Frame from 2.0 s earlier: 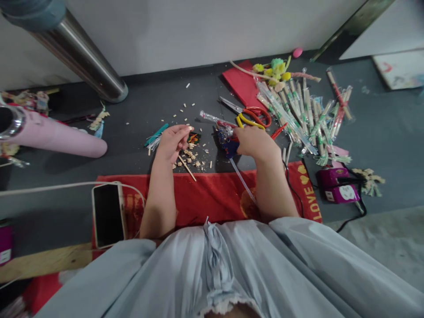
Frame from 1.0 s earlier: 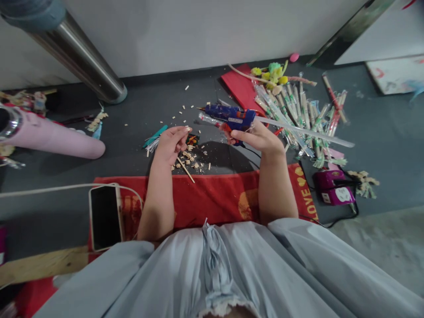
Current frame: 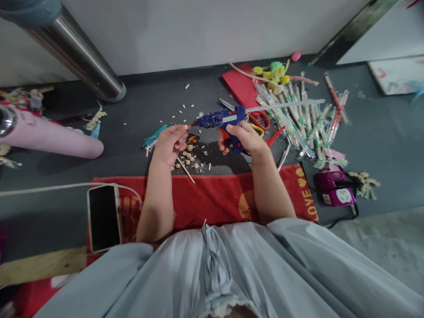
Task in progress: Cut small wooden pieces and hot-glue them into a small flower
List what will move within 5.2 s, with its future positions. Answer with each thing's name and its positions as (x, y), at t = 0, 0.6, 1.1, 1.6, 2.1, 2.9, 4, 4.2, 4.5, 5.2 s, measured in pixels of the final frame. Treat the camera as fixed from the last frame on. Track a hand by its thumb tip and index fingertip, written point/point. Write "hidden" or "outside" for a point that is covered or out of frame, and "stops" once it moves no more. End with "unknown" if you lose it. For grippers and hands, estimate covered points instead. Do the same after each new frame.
blue hot glue gun: (227, 120) (225, 122) (225, 121) (226, 121) (228, 120) (227, 122) (229, 122) (233, 120) (226, 133) (226, 143)
right hand: (222, 126)/(220, 143) (222, 128)/(222, 142) (222, 128)/(224, 142) (223, 128)/(225, 141) (225, 128)/(225, 141) (225, 128)/(225, 142) (226, 128)/(227, 140) (227, 131)/(228, 137) (234, 141)/(225, 129) (239, 140)/(226, 134)

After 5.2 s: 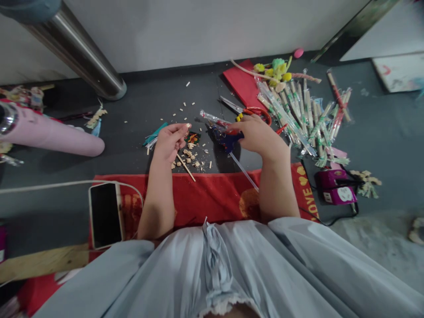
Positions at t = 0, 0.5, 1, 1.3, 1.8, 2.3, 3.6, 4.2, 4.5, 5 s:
small wooden flower: (189, 125) (190, 126) (190, 126) (190, 126) (191, 127) (193, 129) (197, 132) (196, 135) stops
tiny cut wooden piece: hidden hidden hidden (202, 143) (215, 135) (207, 133) (200, 131) (197, 135) (197, 136) hidden
left hand: (191, 126)/(189, 127) (192, 126)/(190, 127) (192, 126)/(190, 128) (193, 126)/(190, 128) (194, 127)/(191, 130) (194, 130)/(193, 131) (198, 132)/(195, 132) (198, 134)/(195, 137) stops
right hand: (240, 138)/(227, 132) (217, 141)/(215, 141) (209, 142)/(206, 145) (206, 142)/(204, 143) (220, 136)/(215, 137) (211, 136)/(207, 129) (204, 131)/(200, 130) (203, 134)/(199, 133) (203, 135)/(201, 136) (201, 136)/(197, 136)

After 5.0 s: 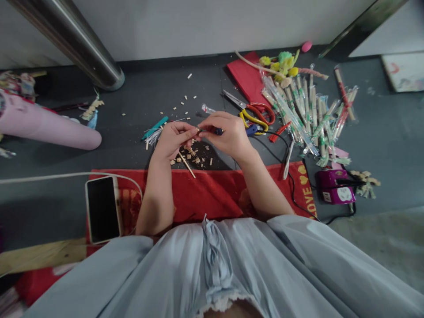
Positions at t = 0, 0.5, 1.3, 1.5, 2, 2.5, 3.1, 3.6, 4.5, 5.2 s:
small wooden flower: (199, 132) (200, 134) (198, 133) (198, 133) (197, 129) (199, 133) (189, 143) (194, 146) (197, 140) (200, 138)
left hand: (200, 131)/(197, 134) (203, 134)/(198, 136) (203, 134)/(196, 136) (203, 134)/(196, 136) (202, 129)/(195, 134) (202, 130)/(194, 137) (192, 119)/(185, 128) (200, 139)/(190, 139) (199, 137)/(192, 136) (200, 141)/(192, 137)
right hand: (202, 131)/(198, 131) (198, 136)/(195, 134) (204, 130)/(201, 137) (204, 129)/(202, 137) (200, 131)/(198, 130) (198, 135)/(197, 134) (185, 146)/(188, 146) (191, 147)/(195, 147) (194, 142)/(194, 138) (198, 140)/(193, 137)

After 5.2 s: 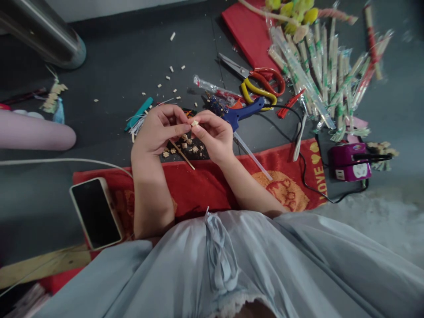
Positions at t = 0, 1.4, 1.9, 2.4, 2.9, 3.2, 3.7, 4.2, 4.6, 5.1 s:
left hand: (195, 127)/(185, 123) (194, 124)/(186, 119) (195, 126)/(186, 122) (198, 124)/(186, 120) (198, 125)/(187, 119) (197, 120)/(188, 117) (194, 118)/(190, 116) (197, 118)/(192, 117) (195, 117)/(191, 117) (194, 112)/(188, 114)
right hand: (192, 127)/(185, 123) (193, 123)/(189, 117) (193, 125)/(190, 122) (196, 122)/(187, 117) (195, 118)/(189, 117) (195, 115)/(189, 118) (194, 117)/(190, 123) stops

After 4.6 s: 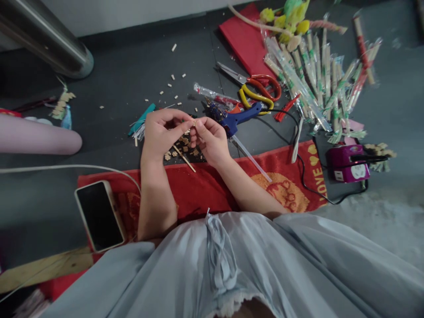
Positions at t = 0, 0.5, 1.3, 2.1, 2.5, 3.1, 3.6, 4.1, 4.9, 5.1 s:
left hand: (196, 122)/(191, 122) (195, 118)/(189, 119) (190, 122)/(191, 120) (189, 124)/(190, 124) (181, 112)/(179, 115) (190, 123)/(191, 121) (191, 122)/(192, 122) (183, 117)/(181, 119) (193, 123)/(192, 123) (191, 124)/(191, 124)

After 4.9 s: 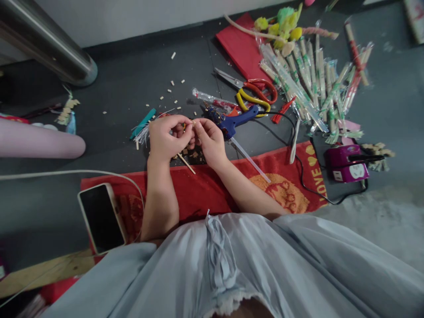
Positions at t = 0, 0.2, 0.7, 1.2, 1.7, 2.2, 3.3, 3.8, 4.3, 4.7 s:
small wooden flower: (193, 122) (192, 123) (192, 124) (193, 123) (193, 122) (194, 122) (190, 124) (187, 132) stops
left hand: (192, 126)/(191, 126) (190, 128)/(190, 128) (190, 126)/(190, 125) (191, 126)/(192, 128) (183, 120)/(182, 121) (181, 115)/(185, 116) (186, 115)/(186, 122) (190, 124)/(189, 133) (190, 126)/(188, 130) (188, 126)/(187, 130)
right hand: (196, 120)/(190, 125) (195, 121)/(191, 126) (196, 121)/(192, 125) (196, 122)/(192, 127) (197, 121)/(192, 125) (198, 119)/(192, 123) (186, 128)/(193, 118) (189, 128)/(190, 126) stops

